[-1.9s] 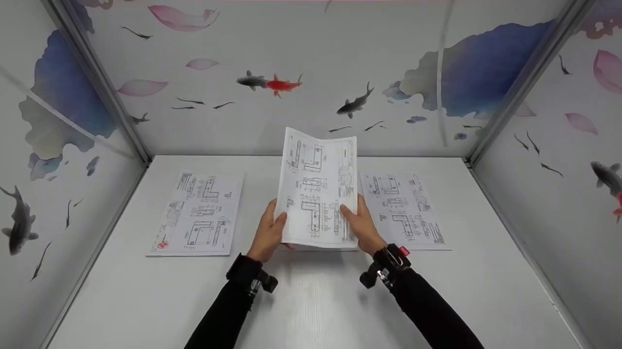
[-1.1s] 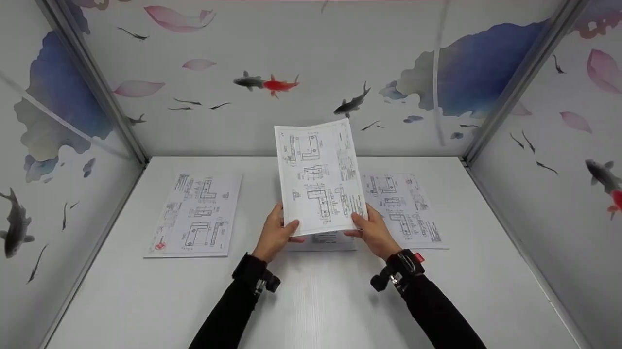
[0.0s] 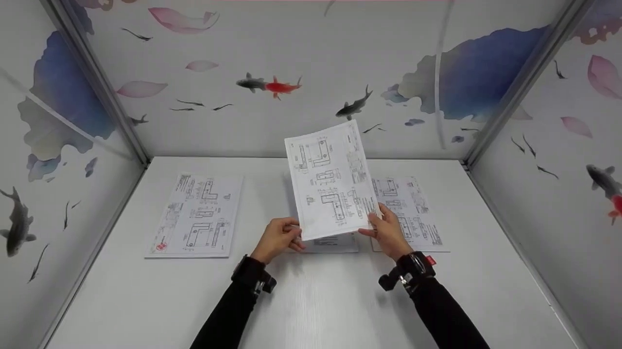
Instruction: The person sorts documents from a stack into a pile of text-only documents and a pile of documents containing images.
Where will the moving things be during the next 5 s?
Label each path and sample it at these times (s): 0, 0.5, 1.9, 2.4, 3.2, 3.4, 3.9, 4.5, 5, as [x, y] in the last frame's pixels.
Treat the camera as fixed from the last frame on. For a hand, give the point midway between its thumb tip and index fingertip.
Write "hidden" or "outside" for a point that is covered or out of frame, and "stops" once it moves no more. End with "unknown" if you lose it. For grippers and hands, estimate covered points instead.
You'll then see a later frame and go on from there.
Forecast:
white technical drawing sheets: [331, 181] [360, 181] [400, 204] [402, 206] stops
left hand: [308, 229] [305, 229] [303, 231] [303, 232] [301, 234] [299, 232] [292, 231] [256, 224] [232, 227]
right hand: [372, 208] [399, 212] [442, 230] [442, 229] [446, 229] [447, 229] [443, 227] [414, 217] [389, 222]

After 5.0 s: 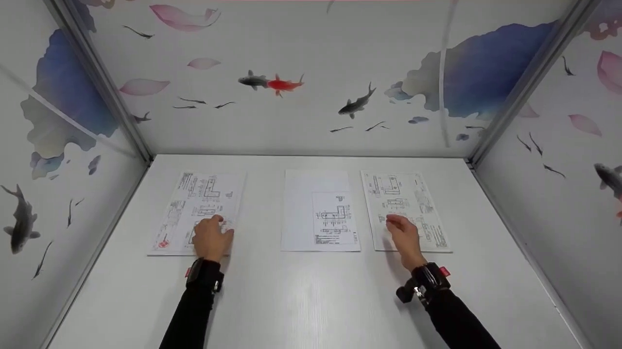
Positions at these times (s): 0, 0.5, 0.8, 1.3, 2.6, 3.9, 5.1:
drawing sheets with red stamp: [200, 212] [200, 212] [200, 211] [204, 213] [208, 215] [202, 214] [284, 185]
left hand: [234, 225] [232, 235] [226, 237] [236, 238] [242, 240] [238, 225] [286, 217]
right hand: [391, 221] [368, 223] [360, 225] [346, 225] [318, 241] [321, 245] [308, 220]

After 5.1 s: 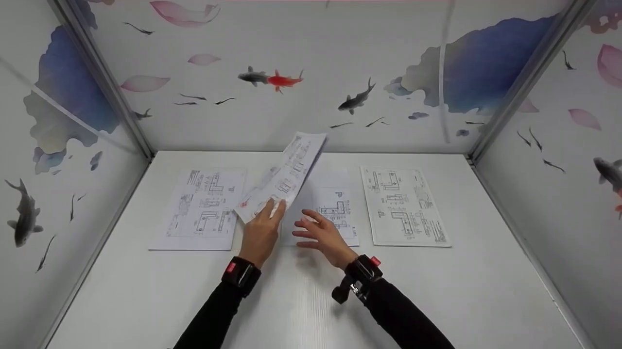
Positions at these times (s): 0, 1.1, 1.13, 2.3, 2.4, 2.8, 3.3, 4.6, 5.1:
drawing sheets with red stamp: [283, 179] [317, 174] [317, 174] [322, 184] [321, 187] [322, 190] [316, 169] [320, 200] [320, 205]
left hand: [285, 211] [320, 220] [321, 220] [285, 203] [287, 205] [296, 202] [292, 193] [297, 217] [297, 221]
right hand: [308, 215] [328, 199] [328, 199] [349, 192] [348, 192] [349, 189] [351, 189] [353, 220] [352, 223]

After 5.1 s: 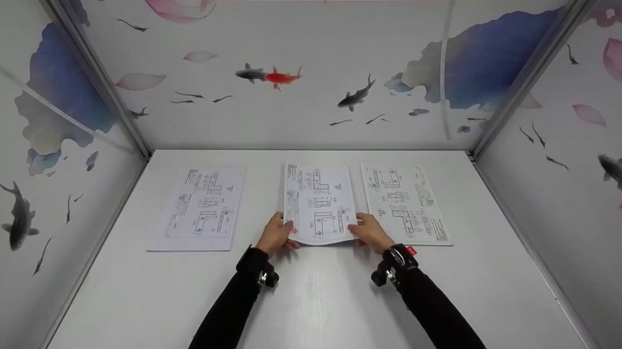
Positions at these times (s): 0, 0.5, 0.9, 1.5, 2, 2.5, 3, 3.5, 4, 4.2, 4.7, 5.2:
left hand: [297, 221] [292, 222] [290, 228] [294, 242] [293, 242] [294, 242] [274, 227] [232, 228] [232, 231] [233, 232] [230, 228] [226, 228]
right hand: [353, 222] [354, 223] [359, 222] [352, 230] [352, 231] [352, 233] [350, 228] [344, 219] [337, 222] [336, 223] [334, 223] [330, 224]

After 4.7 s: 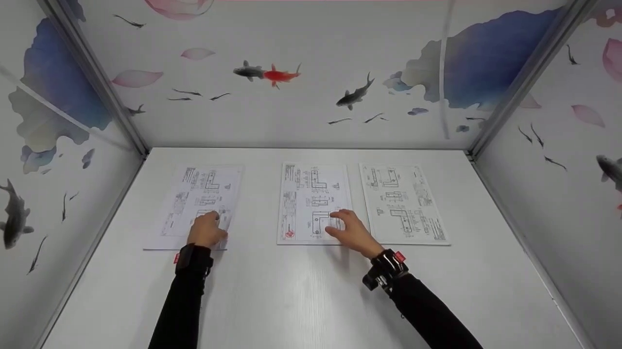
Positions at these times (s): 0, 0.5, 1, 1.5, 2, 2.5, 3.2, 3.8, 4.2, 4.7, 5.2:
bluish-white technical drawing sheets: [197, 206] [198, 205] [201, 208] [200, 208] [199, 205] [235, 189] [299, 181] [316, 179] [322, 176] [325, 180] [327, 183]
left hand: [227, 227] [223, 226] [236, 227] [234, 223] [229, 217] [254, 208] [301, 214] [322, 219] [310, 207] [286, 203] [294, 200]
right hand: [332, 223] [328, 224] [301, 240] [301, 240] [300, 238] [297, 226] [307, 196] [324, 192] [334, 192] [346, 191] [349, 188]

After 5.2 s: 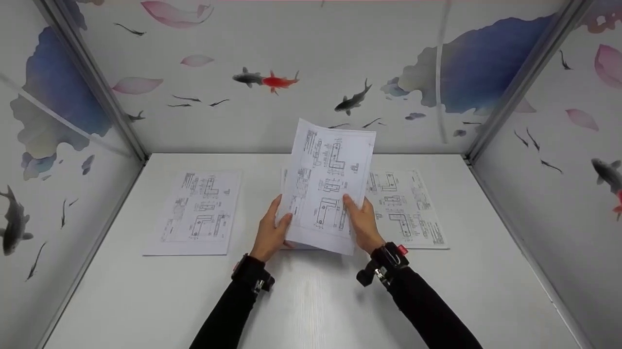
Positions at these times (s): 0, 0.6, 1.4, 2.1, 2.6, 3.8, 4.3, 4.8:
bluish-white technical drawing sheets: [326, 187] [322, 175] [325, 174] [347, 174] [391, 177] [403, 201] [402, 207] [400, 207]
left hand: [293, 204] [296, 199] [303, 202] [311, 215] [309, 215] [315, 219] [309, 221] [300, 220]
right hand: [348, 193] [353, 196] [356, 207] [384, 204] [426, 208] [442, 221] stops

